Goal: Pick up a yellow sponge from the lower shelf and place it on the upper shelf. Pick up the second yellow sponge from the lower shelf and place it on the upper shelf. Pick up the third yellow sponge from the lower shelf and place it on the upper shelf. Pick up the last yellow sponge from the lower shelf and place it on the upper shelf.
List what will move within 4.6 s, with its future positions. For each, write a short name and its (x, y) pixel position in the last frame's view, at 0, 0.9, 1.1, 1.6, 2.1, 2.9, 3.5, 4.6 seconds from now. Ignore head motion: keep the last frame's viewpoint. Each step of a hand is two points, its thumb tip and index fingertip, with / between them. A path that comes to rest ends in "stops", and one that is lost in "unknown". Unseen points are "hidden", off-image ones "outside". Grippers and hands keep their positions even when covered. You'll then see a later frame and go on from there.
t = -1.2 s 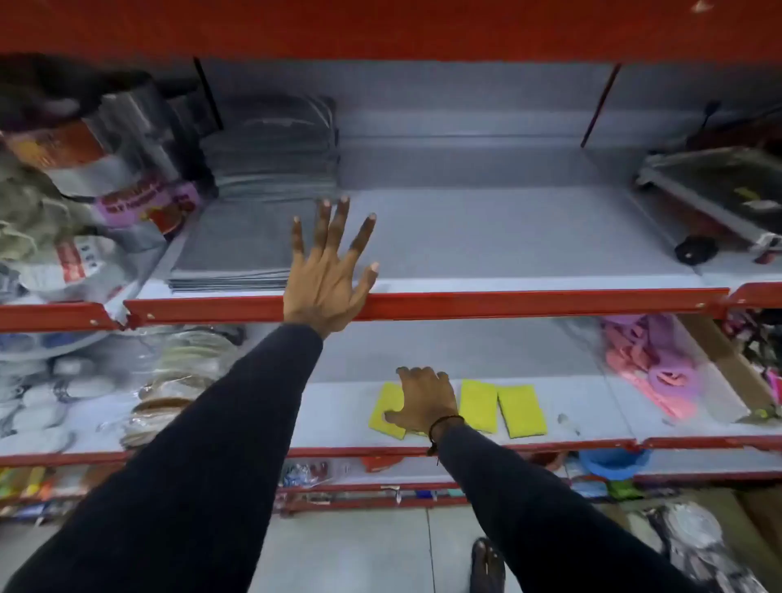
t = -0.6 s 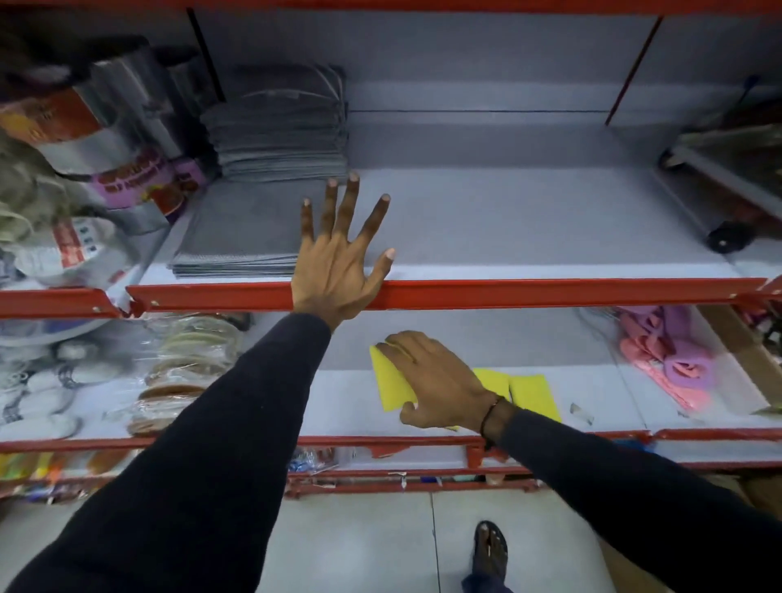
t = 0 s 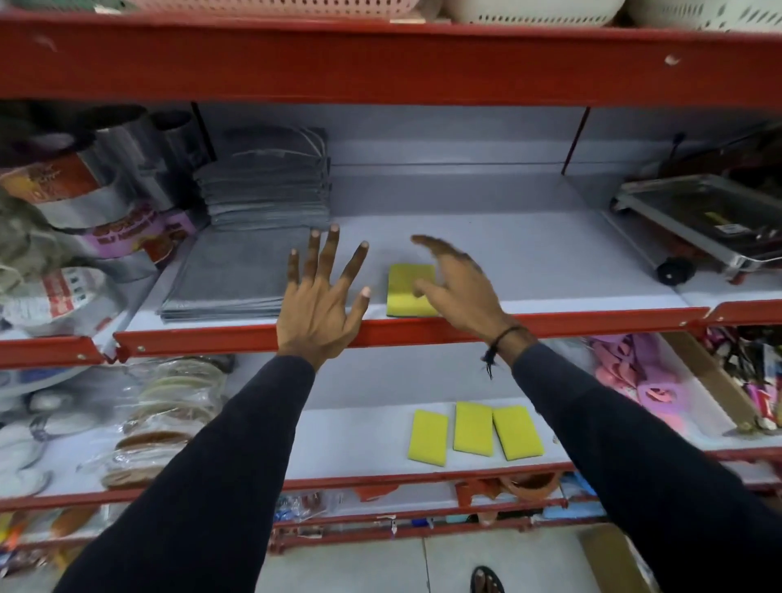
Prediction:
yellow sponge: (429, 438) (382, 397) (470, 260) (473, 291) stops
yellow sponge: (473, 428) (473, 428) (473, 428) (473, 428) (408, 412) (521, 284) (521, 284) (530, 274)
yellow sponge: (517, 432) (517, 432) (517, 432) (517, 432) (517, 432) (517, 432) (472, 415) (586, 286)
left hand: (367, 283)/(357, 237) (368, 284)/(355, 236) (370, 284)/(356, 236) (371, 285)/(356, 236) (369, 286)/(353, 237) (370, 287)/(352, 236) (370, 286)/(353, 235) (413, 292)/(408, 299)
right hand: (414, 286)/(412, 244) (384, 420)/(382, 373) (455, 269)/(482, 246) (471, 386)/(486, 385) (411, 444)/(415, 409) (567, 314)/(573, 327) (474, 446)/(478, 411) (492, 289)/(469, 288)

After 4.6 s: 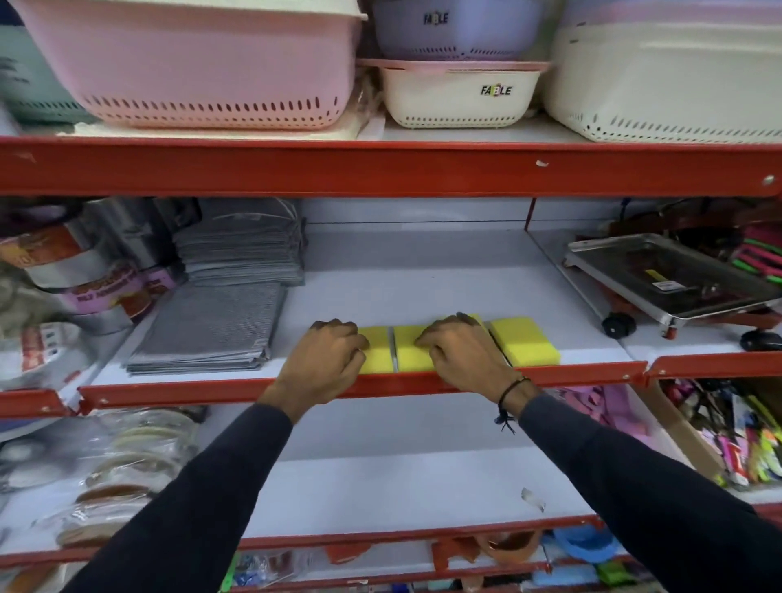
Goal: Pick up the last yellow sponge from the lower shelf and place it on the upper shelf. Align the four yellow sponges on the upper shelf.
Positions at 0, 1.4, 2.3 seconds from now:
yellow sponge: (473, 330) (457, 348) (461, 348)
yellow sponge: (523, 341) (523, 341) (503, 346)
left hand: (357, 349)/(359, 354) (382, 393)/(398, 359) (388, 404)/(400, 359)
right hand: (437, 345)/(419, 343) (476, 354)/(457, 344) (508, 360)/(497, 345)

